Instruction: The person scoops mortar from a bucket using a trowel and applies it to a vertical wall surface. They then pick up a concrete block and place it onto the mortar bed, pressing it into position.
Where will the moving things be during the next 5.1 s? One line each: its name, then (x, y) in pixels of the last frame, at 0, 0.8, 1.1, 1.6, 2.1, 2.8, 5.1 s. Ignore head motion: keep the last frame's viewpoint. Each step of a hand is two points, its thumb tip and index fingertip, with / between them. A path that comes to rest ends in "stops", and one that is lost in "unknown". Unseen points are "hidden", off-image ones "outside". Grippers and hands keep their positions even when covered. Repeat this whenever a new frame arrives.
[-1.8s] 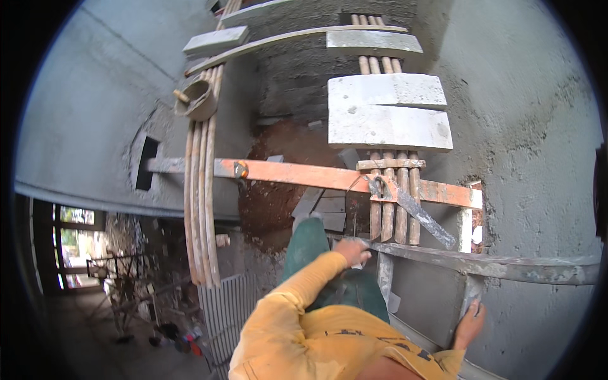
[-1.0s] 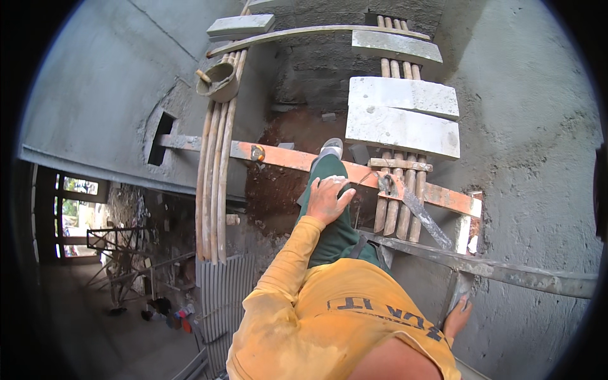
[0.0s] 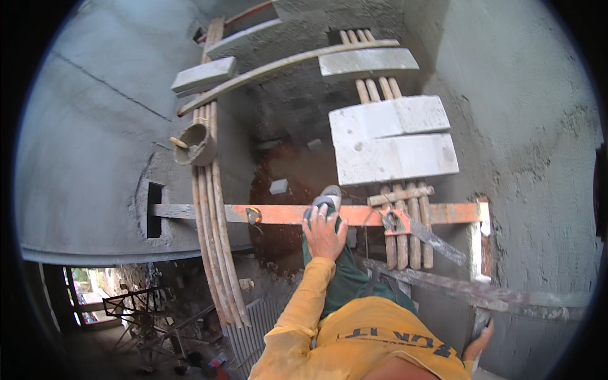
left hand: (343, 222)/(334, 214) (351, 205)/(345, 197) (334, 195)/(331, 187) (324, 188)/(322, 181) (309, 200)/(302, 194) (243, 188)/(237, 194) unknown

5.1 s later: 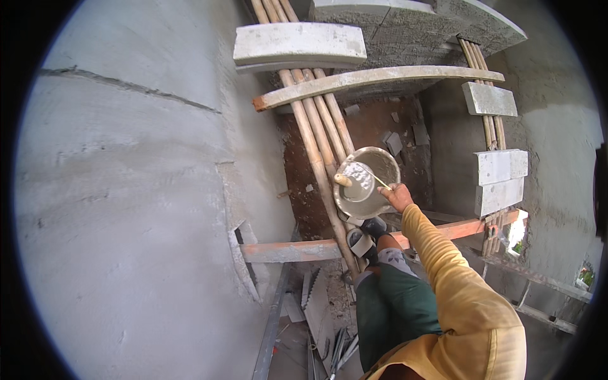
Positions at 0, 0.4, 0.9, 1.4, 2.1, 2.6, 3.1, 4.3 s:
mortar bucket with wire handle: (367, 183) (431, 175) (450, 159) (443, 157) (450, 165) (443, 169) (428, 159) (408, 189)
right hand: (381, 187)/(388, 190) (454, 168)/(456, 181) (477, 157)/(478, 174) (475, 156)/(474, 173) (479, 174)/(476, 192) (475, 185)/(470, 203) (460, 176)/(453, 195) (431, 206)/(422, 218)

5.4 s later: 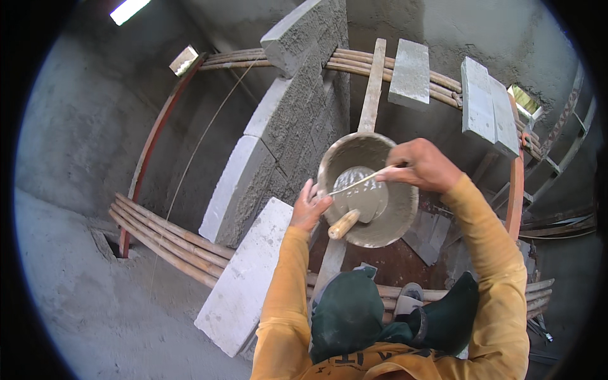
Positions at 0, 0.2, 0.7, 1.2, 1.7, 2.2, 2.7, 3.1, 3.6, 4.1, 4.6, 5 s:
mortar bucket with wire handle: (368, 190) (343, 185) (347, 186) (353, 185) (363, 195) (362, 198) (370, 202) (362, 199) (362, 198) (364, 201) (370, 205) (369, 206)
trowel with wooden handle: (353, 215) (353, 215) (353, 215) (351, 212) (385, 195) (373, 228) (380, 225) (375, 204) (383, 198) (377, 211) (397, 199) (376, 230)
left hand: (332, 197)/(311, 182) (318, 200)/(291, 191) (313, 184)/(304, 195) (322, 189)/(318, 189) (335, 201)/(330, 205) (331, 208)/(327, 209) (341, 212)/(334, 216) (329, 208)/(323, 208) (330, 208)/(325, 209) (332, 210)/(327, 210) (338, 214)/(333, 216) (339, 216)/(333, 219)
right hand: (382, 181)/(397, 172) (339, 170)/(353, 158) (314, 149)/(324, 128) (367, 221)/(366, 208) (404, 208)/(415, 199) (397, 245)/(384, 229) (390, 239)/(392, 233) (389, 232)/(387, 211) (405, 224)/(395, 209) (400, 237)/(393, 224) (414, 221)/(419, 213) (398, 247)/(399, 234)

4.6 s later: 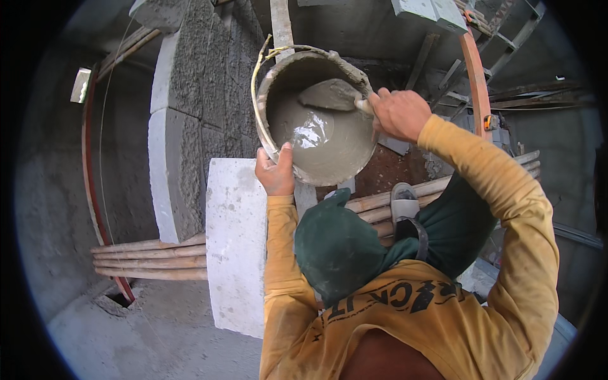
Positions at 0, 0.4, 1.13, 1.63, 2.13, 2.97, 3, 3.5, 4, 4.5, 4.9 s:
mortar bucket with wire handle: (318, 118) (318, 119) (277, 118) (279, 120) (282, 113) (297, 107) (301, 106) (305, 110) (276, 115) (282, 111) (285, 114)
trowel with wooden handle: (349, 100) (339, 144) (307, 131) (181, 46) (168, 74) (335, 89) (336, 89) (335, 141) (274, 92) (169, 109) (184, 153)
left hand: (286, 144)/(281, 149) (287, 145)/(283, 151) (251, 152)/(248, 151) (257, 153)/(256, 152) (258, 155)/(257, 153) (265, 123)/(261, 128) (268, 122)/(265, 128) (272, 128)/(268, 134) (246, 142)/(244, 141) (257, 152)/(253, 149) (253, 155)/(250, 152)
right hand: (378, 119)/(380, 107) (371, 153)/(366, 138) (336, 157)/(334, 135) (182, 59)/(193, 58) (161, 78)/(166, 86) (370, 88)/(372, 85) (365, 88)/(368, 86) (363, 149)/(353, 135) (306, 108)/(301, 90) (166, 115)/(171, 124) (187, 158)/(199, 162)

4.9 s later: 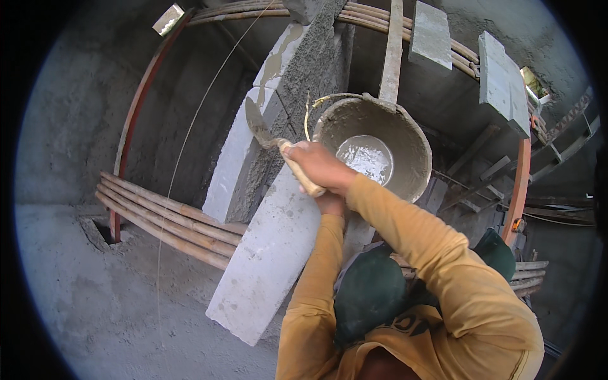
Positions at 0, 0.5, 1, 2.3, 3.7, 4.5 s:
mortar bucket with wire handle: (372, 154) (408, 159) (404, 163) (370, 152) (399, 155) (362, 150)
trowel with wooden handle: (271, 141) (435, 156) (414, 197) (290, 93) (429, 139) (376, 94)
left hand: (329, 175)/(324, 172) (378, 159)/(370, 162) (371, 165)/(366, 168) (340, 170)/(338, 167) (385, 158)/(375, 163) (329, 173)/(327, 170)
right hand: (290, 150)/(292, 159) (455, 168)/(457, 166) (433, 210)/(428, 198) (319, 85)/(314, 75) (446, 160)/(449, 152) (414, 106)/(411, 107)

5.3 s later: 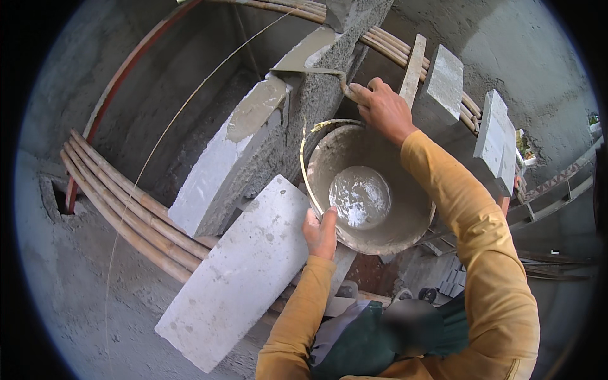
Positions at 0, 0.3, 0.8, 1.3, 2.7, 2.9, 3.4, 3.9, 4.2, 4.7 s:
mortar bucket with wire handle: (371, 190) (371, 189) (381, 192) (406, 207) (378, 188) (378, 188) (376, 193) (401, 197) (407, 199) (406, 198)
trowel with wooden handle: (323, 73) (321, 83) (412, 140) (409, 226) (280, 100) (267, 105) (312, 117) (418, 187) (418, 223) (431, 197)
left hand: (333, 209)/(328, 202) (332, 206)/(330, 202) (344, 203)/(340, 201) (378, 210)/(369, 212) (339, 194)/(336, 191) (340, 194)/(337, 192) (336, 197)/(334, 192) (378, 202)/(369, 207) (394, 205)/(379, 209) (381, 179)/(371, 181)
right hand: (364, 106)/(353, 87) (367, 118)/(355, 98) (444, 177)/(441, 157) (431, 238)/(435, 234) (332, 109)/(323, 89) (320, 113)/(307, 93) (360, 142)/(358, 125) (439, 201)/(443, 203) (433, 236)/(440, 232) (451, 218)/(456, 204)

